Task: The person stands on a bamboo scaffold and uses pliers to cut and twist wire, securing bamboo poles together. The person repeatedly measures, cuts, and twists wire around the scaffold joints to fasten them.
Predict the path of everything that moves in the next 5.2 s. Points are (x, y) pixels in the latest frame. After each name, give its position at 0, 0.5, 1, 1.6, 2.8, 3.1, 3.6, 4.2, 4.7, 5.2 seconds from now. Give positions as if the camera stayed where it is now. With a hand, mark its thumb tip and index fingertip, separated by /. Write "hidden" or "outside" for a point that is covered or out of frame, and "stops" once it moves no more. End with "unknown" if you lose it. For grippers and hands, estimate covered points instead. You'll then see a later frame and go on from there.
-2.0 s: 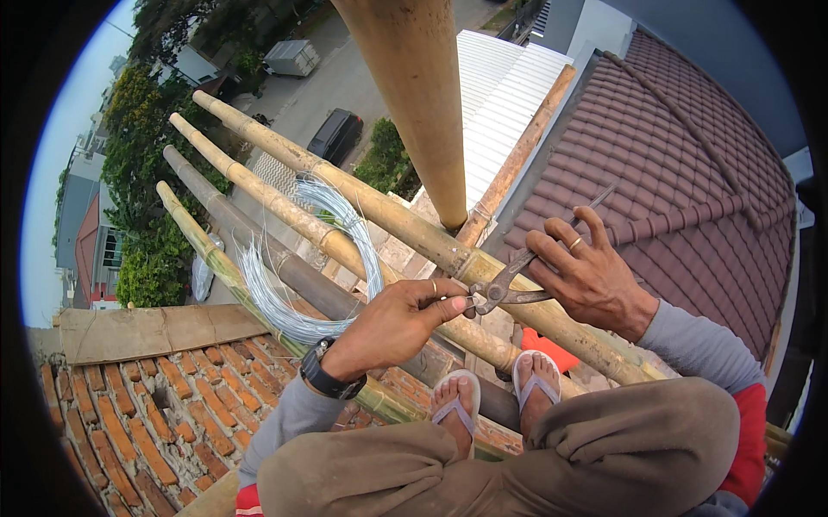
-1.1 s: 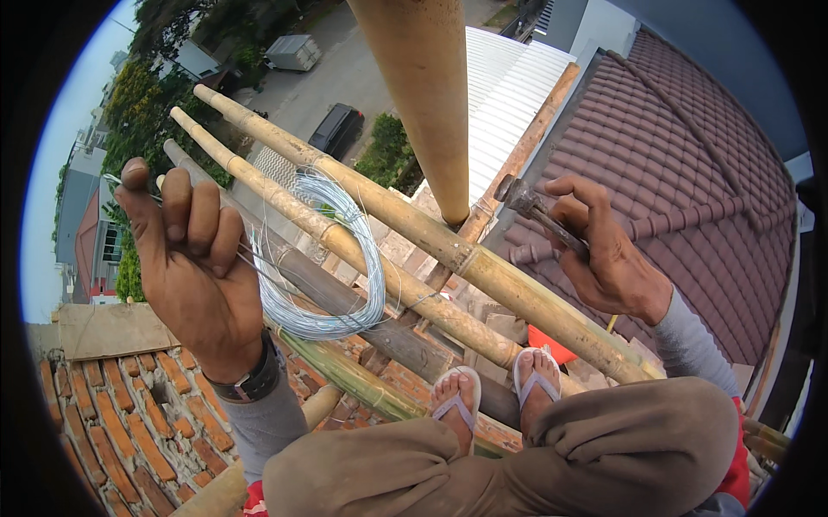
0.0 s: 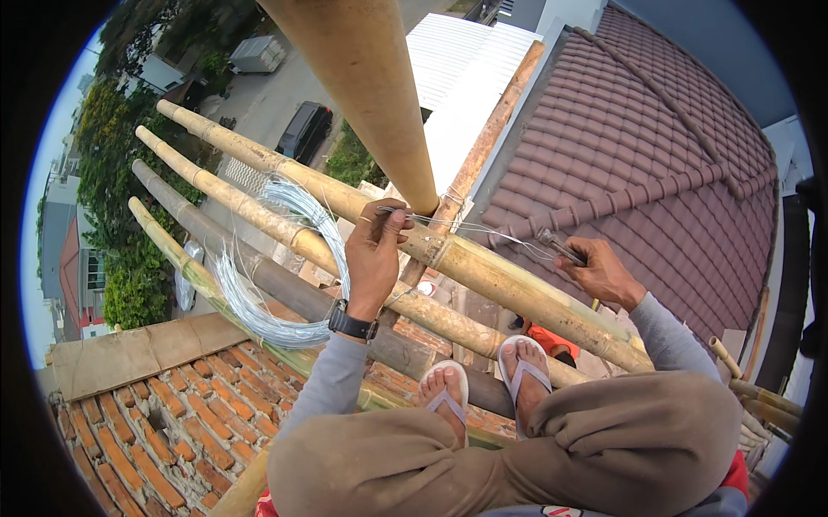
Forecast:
metal pliers: (565, 251) (553, 244) (546, 223) (492, 241) (519, 237) (485, 202) (497, 227) (455, 220) (441, 235) (460, 238)
piece of tie wire: (472, 229) (476, 243) (509, 258) (459, 249) (480, 248) (448, 229) (452, 233) (445, 241) (439, 247) (445, 241)
left hand: (400, 217)/(400, 205) (415, 265)/(405, 264) (411, 244)/(415, 236) (401, 244)/(401, 244) (396, 249)/(395, 248) (413, 256)/(410, 255) (395, 251)/(394, 250) (442, 242)/(438, 238) (444, 247)/(442, 240) (451, 241)/(445, 236)
right hand: (559, 264)/(569, 264) (562, 246)/(564, 246) (561, 219)/(565, 217) (488, 252)/(497, 249) (512, 249)/(522, 247) (496, 216)/(500, 215) (503, 243)/(509, 241) (455, 232)/(466, 233) (449, 248)/(453, 246) (469, 243)/(466, 234)

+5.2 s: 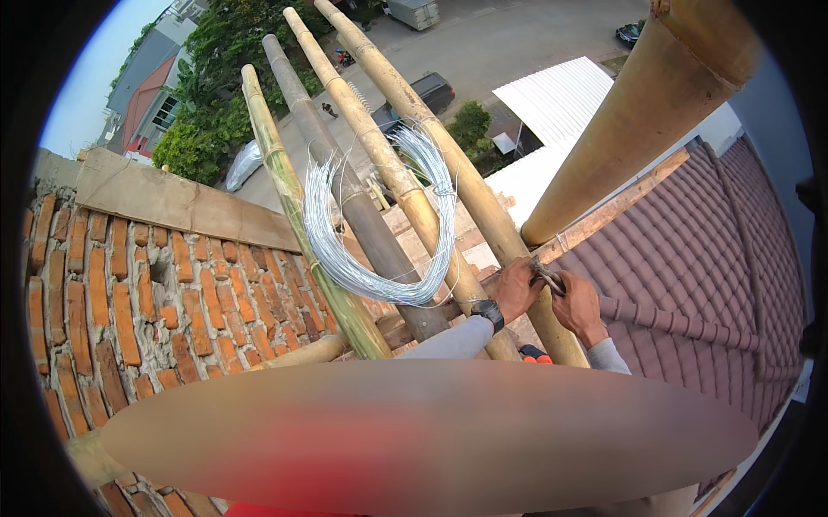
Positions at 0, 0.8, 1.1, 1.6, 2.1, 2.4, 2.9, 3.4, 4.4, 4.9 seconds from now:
metal pliers: (551, 280) (552, 279) (553, 287) (542, 286) (542, 291) (549, 297) (586, 335) (590, 270) (574, 272) (569, 313)
right hand: (557, 289)/(558, 280) (558, 282)/(554, 274) (554, 296)/(556, 286) (539, 303)/(541, 301) (532, 299)/(534, 304) (543, 312)/(553, 283) (603, 359)/(605, 351) (622, 279)/(604, 250) (613, 264)/(609, 246) (566, 351)/(582, 357)

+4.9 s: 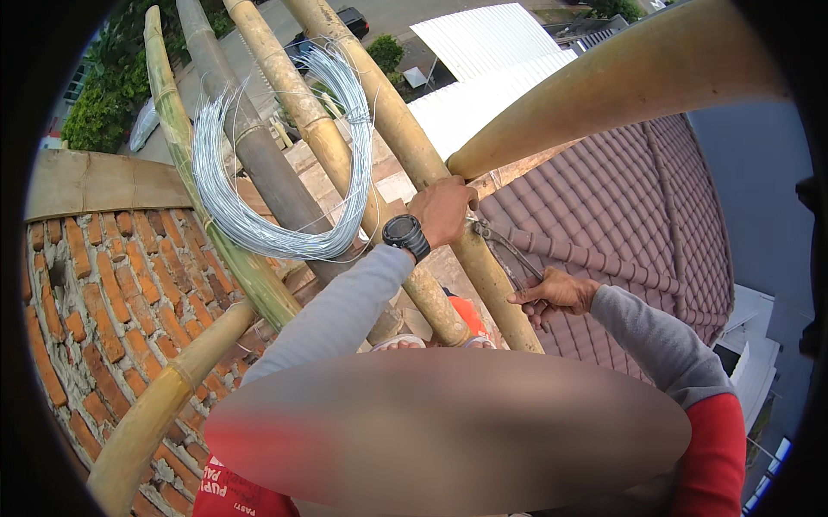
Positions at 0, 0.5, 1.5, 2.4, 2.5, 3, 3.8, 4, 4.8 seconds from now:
metal pliers: (510, 258) (548, 252) (566, 266) (572, 257) (577, 228) (549, 221) (553, 246) (559, 253) (604, 255)
piece of tie wire: (471, 220) (452, 217) (453, 216) (452, 215) (447, 216) (450, 216) (455, 217) (461, 222) (461, 222)
left hand: (463, 222)/(475, 207) (544, 252)/(543, 242) (540, 299)/(535, 280) (559, 268)/(559, 253) (568, 237)/(559, 230) (565, 239)/(556, 231) (549, 252)/(554, 221) (513, 259)/(512, 227) (483, 237)/(473, 221)
right hand: (509, 302)/(526, 307) (563, 272)/(570, 260) (556, 312)/(575, 306) (567, 288)/(575, 285) (585, 249)/(583, 218) (577, 207)/(571, 194) (567, 262)/(571, 258) (585, 279)/(571, 268) (572, 272)/(568, 276)

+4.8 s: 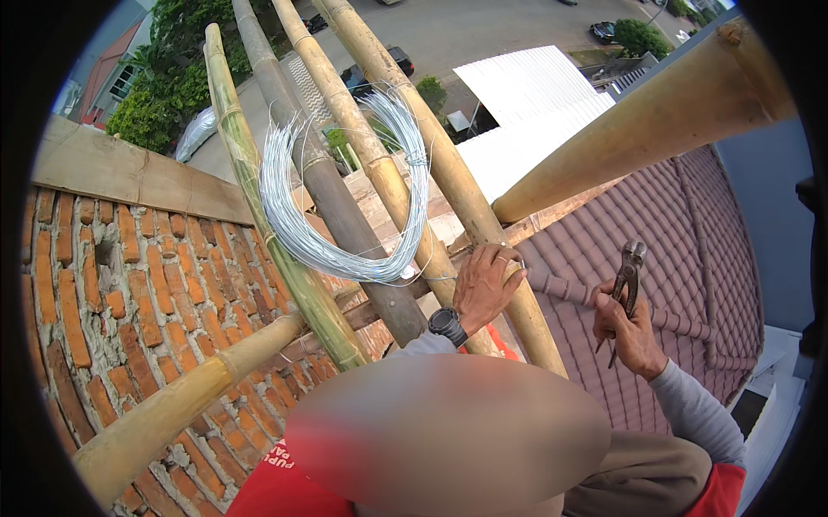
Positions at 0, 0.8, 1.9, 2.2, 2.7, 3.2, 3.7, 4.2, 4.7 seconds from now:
metal pliers: (626, 287) (405, 264) (478, 333) (468, 379) (468, 397) (473, 400) (484, 390) (488, 350) (497, 340)
piece of tie wire: hidden (216, 83) (383, 316) (361, 320) (358, 361) (366, 392) (382, 380) (357, 315) (353, 332)
left hand: (522, 274)/(514, 259) (204, 229)/(213, 212) (322, 275)/(339, 262) (280, 262)/(303, 247) (255, 278)/(280, 261) (270, 294)/(308, 299) (262, 292)/(304, 263) (219, 241)/(230, 220) (188, 196)/(195, 191)
right hand: (597, 302)/(595, 307) (397, 287)/(394, 269) (463, 351)/(449, 338) (467, 391)/(450, 373) (485, 398)/(457, 387) (492, 397)/(462, 386) (492, 391)/(475, 381) (472, 369)/(461, 373) (498, 322)/(463, 361)

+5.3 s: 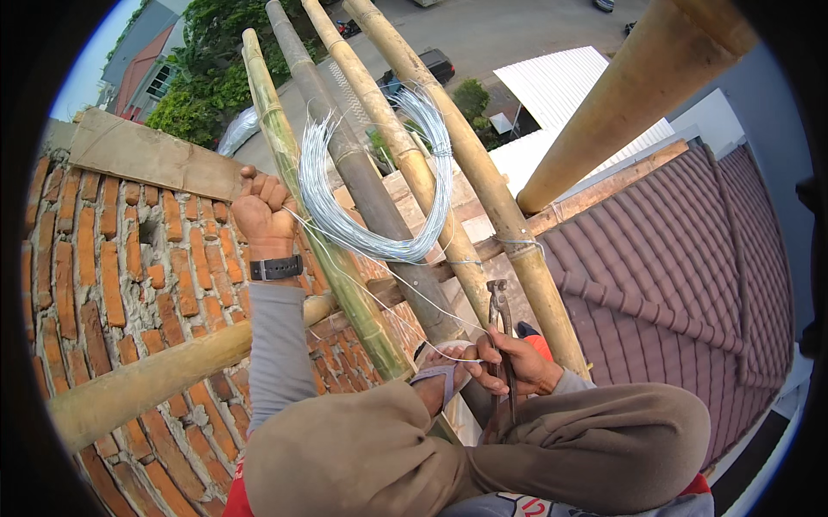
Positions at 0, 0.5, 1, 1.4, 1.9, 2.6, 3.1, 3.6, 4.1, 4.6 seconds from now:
metal pliers: (501, 330) (516, 325) (517, 304) (542, 295) (552, 290) (560, 294) (561, 294) (561, 304) (563, 322) (502, 223)
piece of tie wire: (386, 297) (363, 311) (487, 326) (482, 269) (507, 280) (515, 298) (514, 304) (517, 318) (525, 330) (348, 134)
left hand: (246, 172)/(245, 169) (253, 207)/(245, 208) (492, 334)/(491, 309) (475, 299)/(463, 270) (495, 301)/(486, 271) (503, 321)/(499, 293) (512, 316)/(509, 295) (506, 329)/(505, 312) (512, 339)/(514, 326) (330, 157)/(383, 152)
right hand: (491, 323)/(496, 360) (484, 341)/(498, 360) (494, 308)/(496, 325) (551, 323)/(559, 302) (574, 322)/(567, 293) (579, 313)/(575, 279) (576, 311)/(574, 289) (579, 313)/(575, 294) (584, 332)/(591, 321) (505, 282)/(503, 252)

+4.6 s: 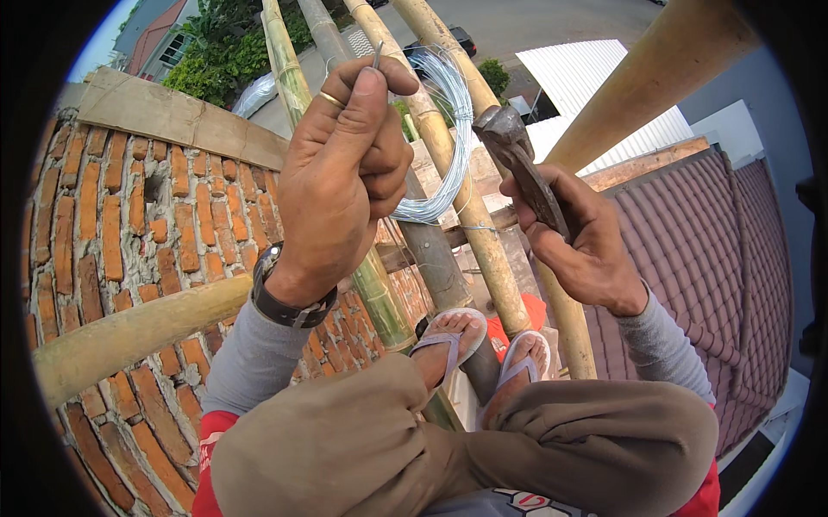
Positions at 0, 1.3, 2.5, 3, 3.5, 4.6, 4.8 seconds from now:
metal pliers: (528, 178) (495, 264) (603, 329) (564, 315) (496, 277) (488, 269) (494, 270)
piece of tie wire: (379, 54) (384, 251) (491, 294) (491, 288) (477, 275) (468, 260) (469, 265)
left hand: (358, 74)/(414, 78) (264, 193)/(280, 188) (378, 235)/(387, 229) (410, 234)/(411, 231) (417, 205)/(416, 207) (390, 236)/(399, 237) (390, 241)/(400, 244)
right hand: (527, 241)/(527, 208) (477, 271)/(471, 264) (593, 337)/(599, 336) (555, 330)/(563, 331) (498, 288)/(504, 284) (482, 276)/(495, 281) (488, 279)/(501, 280)

